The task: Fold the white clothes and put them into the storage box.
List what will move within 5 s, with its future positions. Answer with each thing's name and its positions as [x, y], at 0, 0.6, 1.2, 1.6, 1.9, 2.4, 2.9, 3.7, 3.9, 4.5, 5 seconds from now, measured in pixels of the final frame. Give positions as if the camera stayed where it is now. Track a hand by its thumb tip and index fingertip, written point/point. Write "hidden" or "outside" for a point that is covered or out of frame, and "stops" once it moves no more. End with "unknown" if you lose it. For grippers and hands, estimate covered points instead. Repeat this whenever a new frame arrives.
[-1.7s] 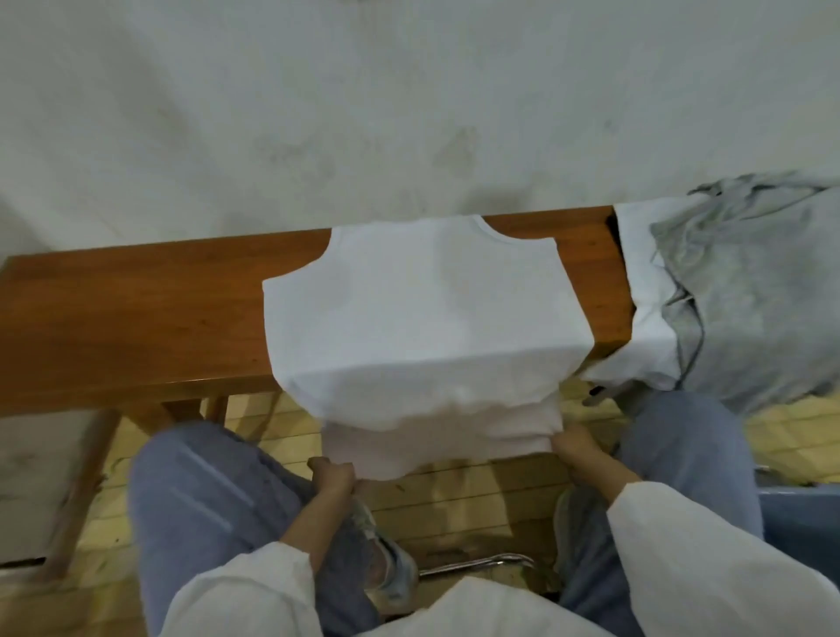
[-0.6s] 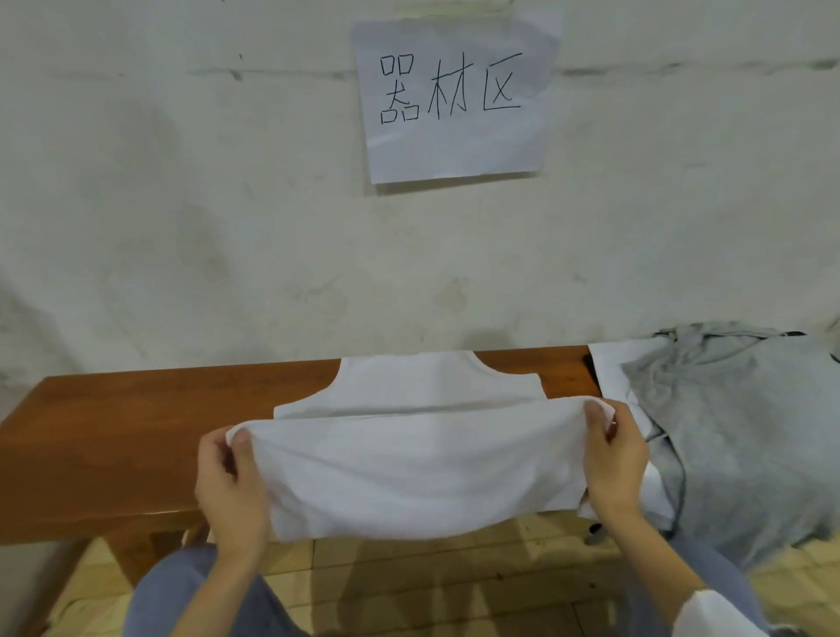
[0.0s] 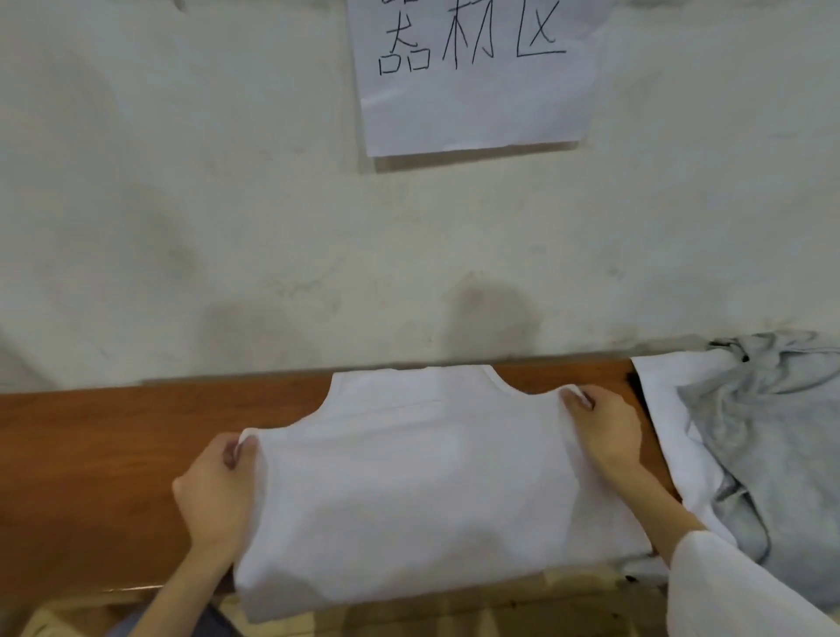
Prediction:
white tank top: [430, 493] [414, 496] [427, 503] [428, 521] [427, 528] [428, 532] [433, 560] [444, 636] [436, 597] [424, 452] [435, 485]
left hand: [243, 436]/[248, 458] [241, 531]/[243, 513] [270, 602]/[280, 606] [252, 602]/[260, 615] [254, 619]/[258, 627] [264, 628]/outside [167, 603]/[167, 621] [30, 603]/[27, 610] [84, 528]/[82, 548] [351, 404]/[334, 383] [359, 479]/[331, 414]
right hand: [571, 387]/[573, 408] [509, 467]/[512, 441] [582, 547]/[576, 538] [598, 543]/[598, 538] [608, 557]/[609, 547] [612, 562]/[609, 573] [727, 543]/[699, 521] outside outside/[817, 494] [504, 394]/[523, 374] [514, 438]/[551, 405]

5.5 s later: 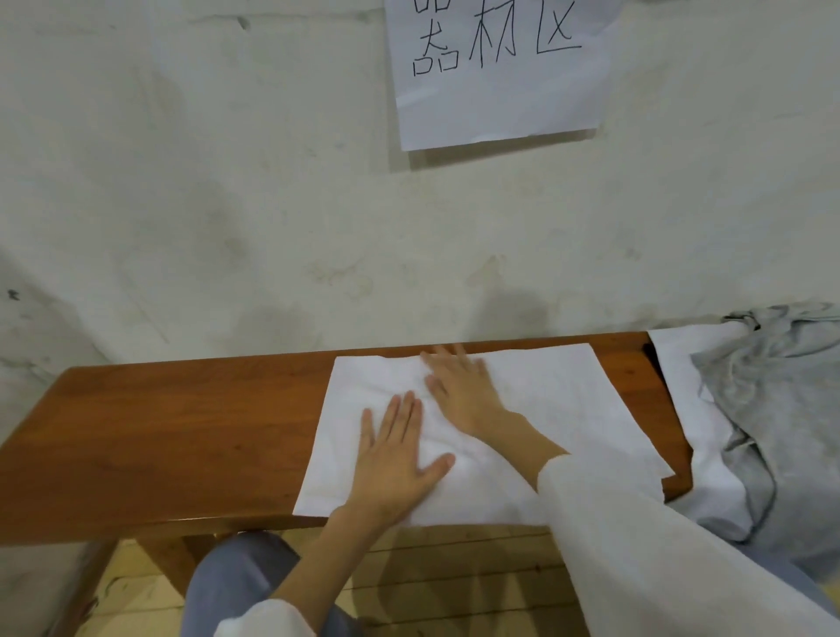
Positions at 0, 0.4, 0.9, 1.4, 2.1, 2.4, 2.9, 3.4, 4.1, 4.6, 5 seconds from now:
white tank top: [472, 447] [468, 436] [457, 445] [474, 456] [475, 484] [483, 507] [511, 560] [474, 409] [463, 427] [459, 418] [458, 417]
left hand: [453, 450]/[418, 386] [451, 432]/[411, 382] [446, 399]/[427, 367] [485, 423]/[477, 381] [457, 521]/[437, 431] [447, 503]/[446, 441] [432, 420]/[415, 416] [410, 426]/[437, 393] [384, 379]/[373, 372] [370, 365]/[368, 353] [432, 402]/[414, 369]
right hand: [428, 375]/[425, 348] [431, 363]/[441, 331] [474, 411]/[495, 368] [493, 432]/[525, 390] [507, 509]/[518, 422] [514, 500]/[513, 440] [562, 410]/[581, 414] [557, 430]/[520, 388] [510, 365]/[513, 343] [498, 342]/[501, 341] [480, 396]/[481, 362]

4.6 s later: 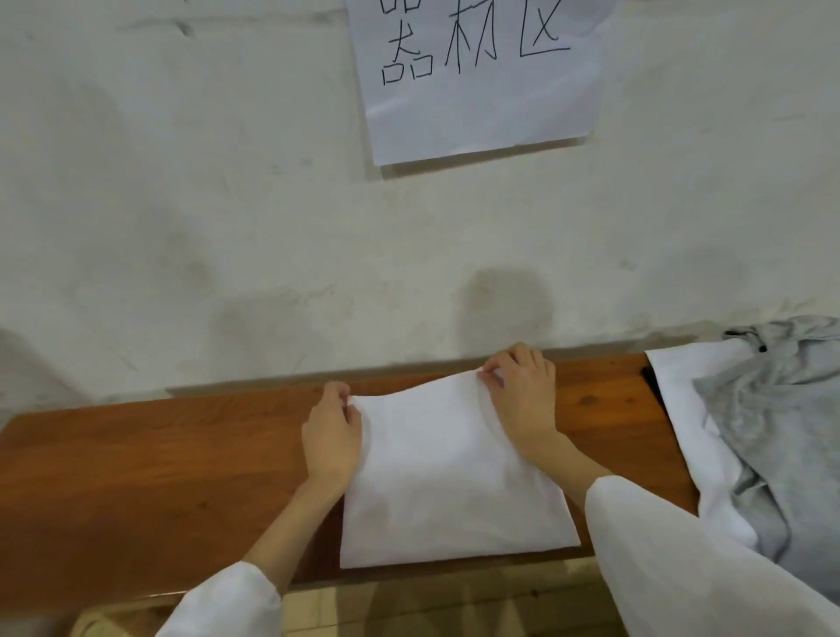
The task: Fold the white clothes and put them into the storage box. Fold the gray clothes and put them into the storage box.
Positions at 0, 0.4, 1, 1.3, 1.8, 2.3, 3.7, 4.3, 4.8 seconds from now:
white tank top: [444, 475] [441, 489] [448, 533] outside outside outside outside outside outside
gray tank top: [785, 440] [785, 440] [785, 440] [785, 440] [785, 440] [785, 440] [785, 440] outside outside
left hand: [347, 404]/[346, 390] [414, 452]/[396, 408] [380, 505]/[366, 496] [505, 508]/[526, 482] outside outside outside [767, 412]/[739, 401] [762, 444]/[756, 433]
right hand: [486, 372]/[490, 372] [468, 441]/[468, 398] [528, 471]/[542, 466] [690, 515]/[702, 512] outside outside outside outside outside

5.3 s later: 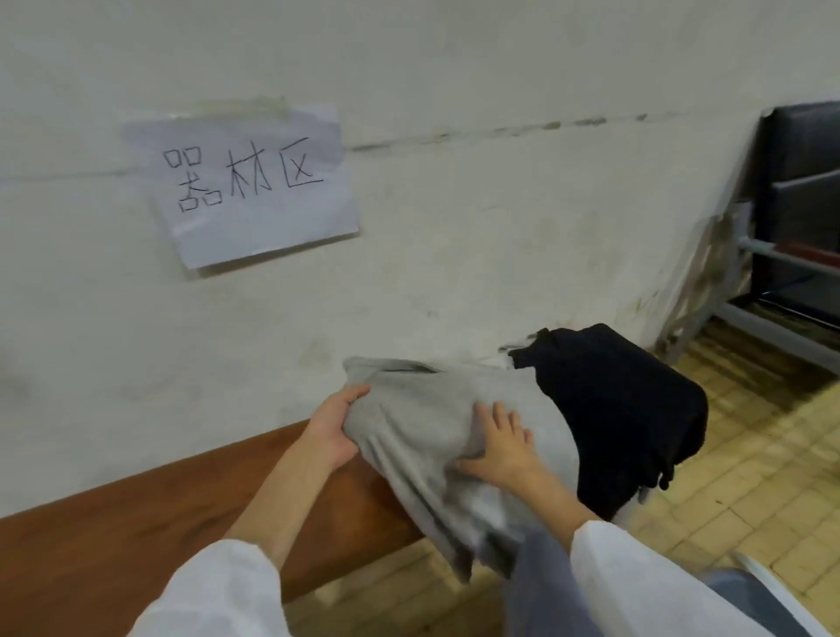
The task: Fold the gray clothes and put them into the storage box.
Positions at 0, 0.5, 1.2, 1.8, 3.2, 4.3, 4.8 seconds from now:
gray tank top: [459, 447] [282, 540] [284, 533] [291, 547] [275, 568] [302, 546] [305, 549]
left hand: [379, 393]/[384, 385] [162, 527]/[152, 492] [227, 451]/[192, 440] [231, 496]/[199, 477] [130, 635]/[131, 622] outside unknown
right hand: [450, 456]/[478, 398] [266, 503]/[291, 478] [288, 464]/[317, 422] [314, 517]/[352, 468] [327, 516]/[345, 468] [398, 599]/[399, 601] unknown

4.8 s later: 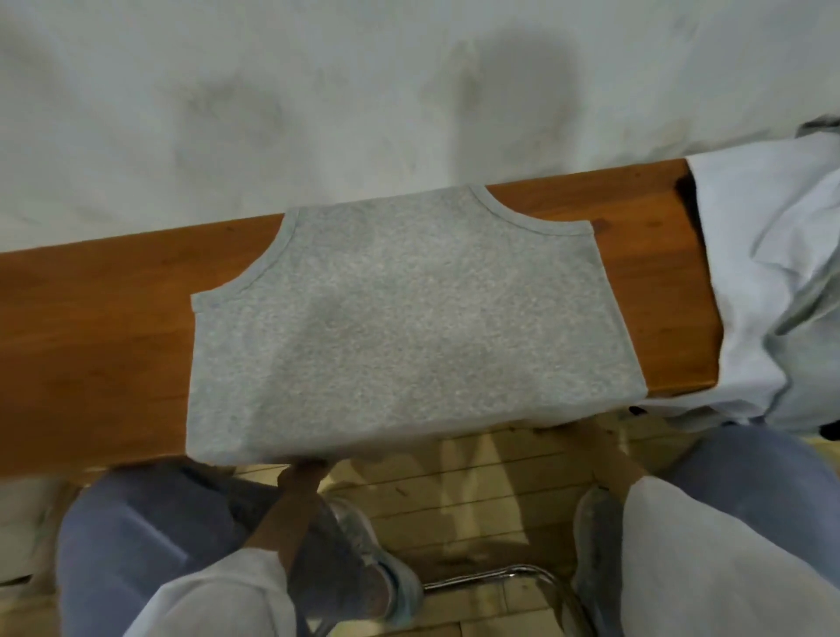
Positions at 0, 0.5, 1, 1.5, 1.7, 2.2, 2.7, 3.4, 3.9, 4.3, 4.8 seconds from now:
gray tank top: [416, 355] [416, 354] [402, 452] [392, 470] [402, 459] [400, 351] [403, 345] [407, 356] [395, 351] [379, 264] [383, 148]

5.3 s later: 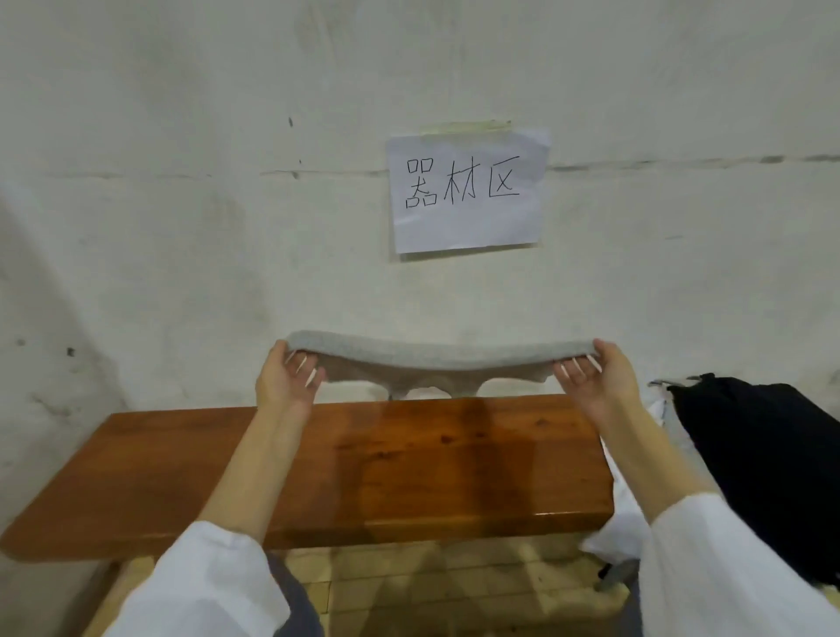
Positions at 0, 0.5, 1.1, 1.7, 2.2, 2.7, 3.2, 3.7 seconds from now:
gray tank top: [440, 364] [442, 479] [459, 505] [440, 486] [442, 486] [439, 483] [434, 483] [446, 484]
left hand: [288, 340]/[302, 339] [257, 480]/[275, 500] [279, 454]/[307, 456] [403, 440]/[398, 417] [364, 425]/[359, 436] [391, 412]/[385, 406] [406, 464]/[393, 450] [436, 476]/[424, 461]
right hand: [586, 340]/[583, 345] [636, 497]/[629, 490] [623, 457]/[617, 456] [477, 446]/[504, 426] [529, 422]/[528, 420] [486, 415]/[503, 394] [442, 442]/[452, 408] [447, 469]/[465, 435]

